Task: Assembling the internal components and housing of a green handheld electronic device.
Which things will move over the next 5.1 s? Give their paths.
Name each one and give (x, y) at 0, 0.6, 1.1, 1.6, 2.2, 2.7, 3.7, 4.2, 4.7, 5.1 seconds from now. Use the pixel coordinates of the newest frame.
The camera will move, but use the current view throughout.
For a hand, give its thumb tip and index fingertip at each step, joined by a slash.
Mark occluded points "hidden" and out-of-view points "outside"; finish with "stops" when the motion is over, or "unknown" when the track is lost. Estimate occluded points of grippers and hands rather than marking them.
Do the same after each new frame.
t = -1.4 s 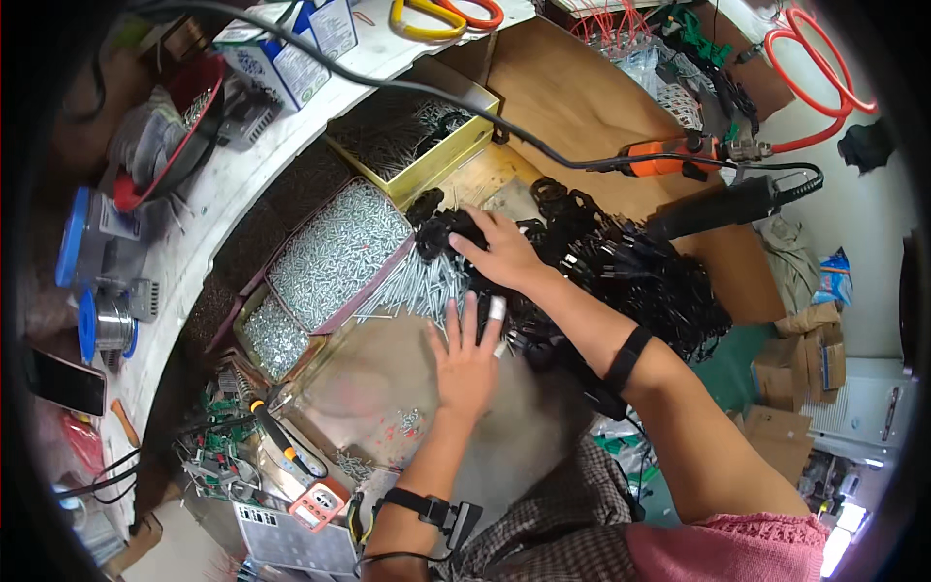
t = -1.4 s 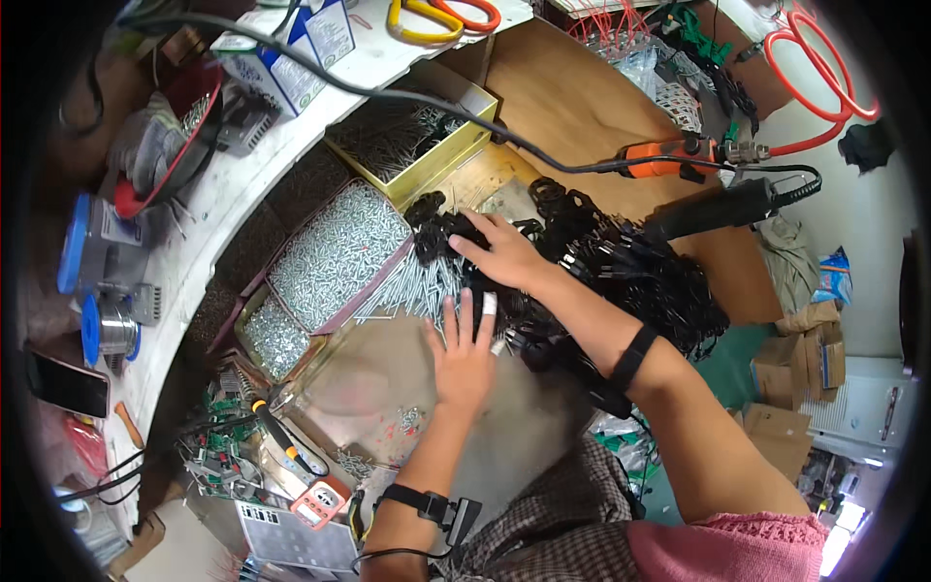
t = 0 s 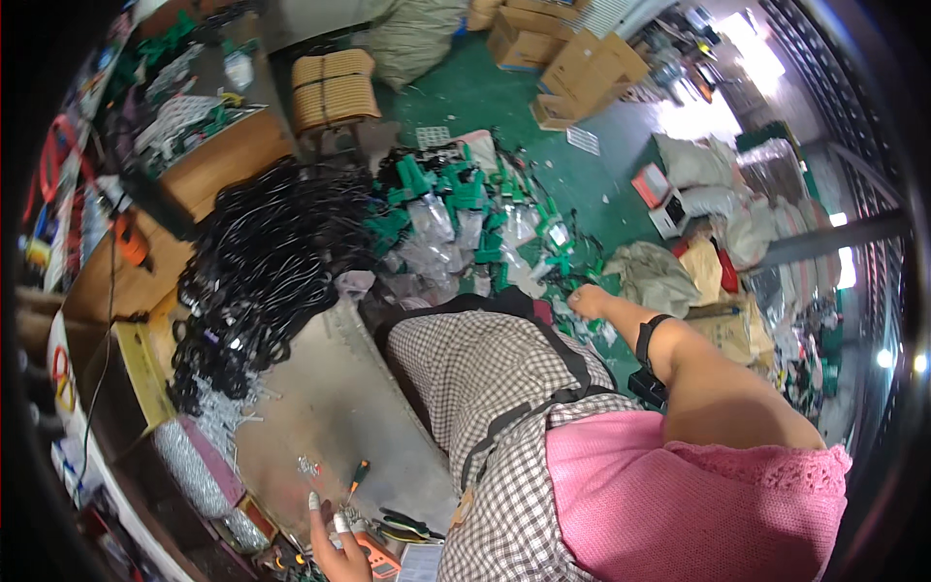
green plastic housing shell: hidden hidden hidden hidden hidden (522, 267) (522, 267) (528, 269) (643, 248) (655, 229)
left hand: (340, 522)/(315, 498) (402, 438)/(378, 417) (307, 345)/(272, 331) (449, 99)/(445, 86) (515, 231)/(517, 222) (531, 257)/(534, 250) (536, 250)/(528, 254) (526, 244)/(524, 242) (573, 209)/(565, 204) (672, 196)/(674, 187)
right hand: (570, 309)/(578, 315) (607, 320)/(611, 321) (729, 319)/(722, 322) (689, 247)/(686, 242) (573, 356)/(571, 356) (555, 292)/(554, 292) (516, 284)/(512, 282) (545, 272)/(543, 267) (653, 238)/(654, 232) (614, 320)/(609, 324)

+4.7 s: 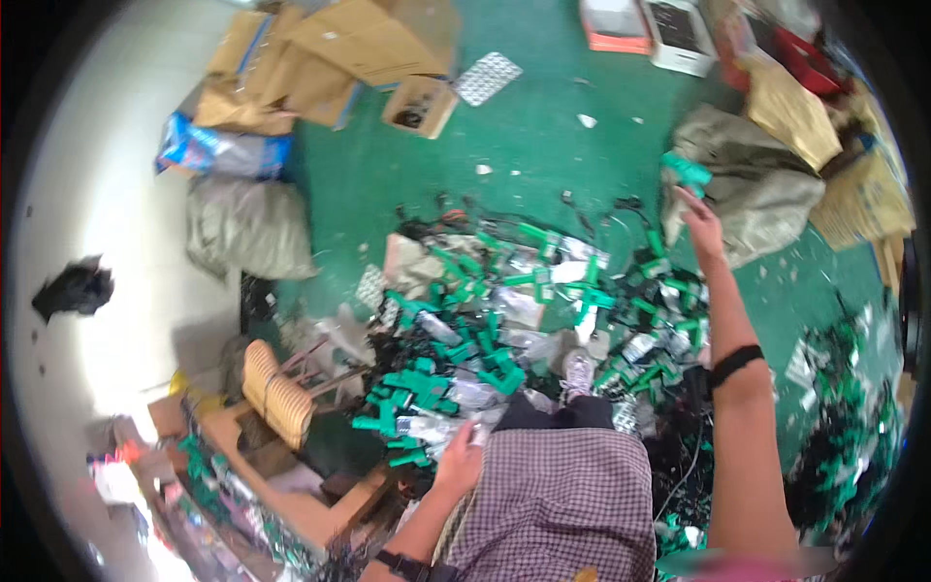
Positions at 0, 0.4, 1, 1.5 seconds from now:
green plastic housing shell: (687, 173) (678, 104) stops
left hand: (472, 446)/(468, 423) (544, 474)/(550, 418) outside unknown
right hand: (682, 218)/(677, 195) (692, 382)/(691, 380) (666, 457)/(665, 448) (637, 433)/(638, 421)

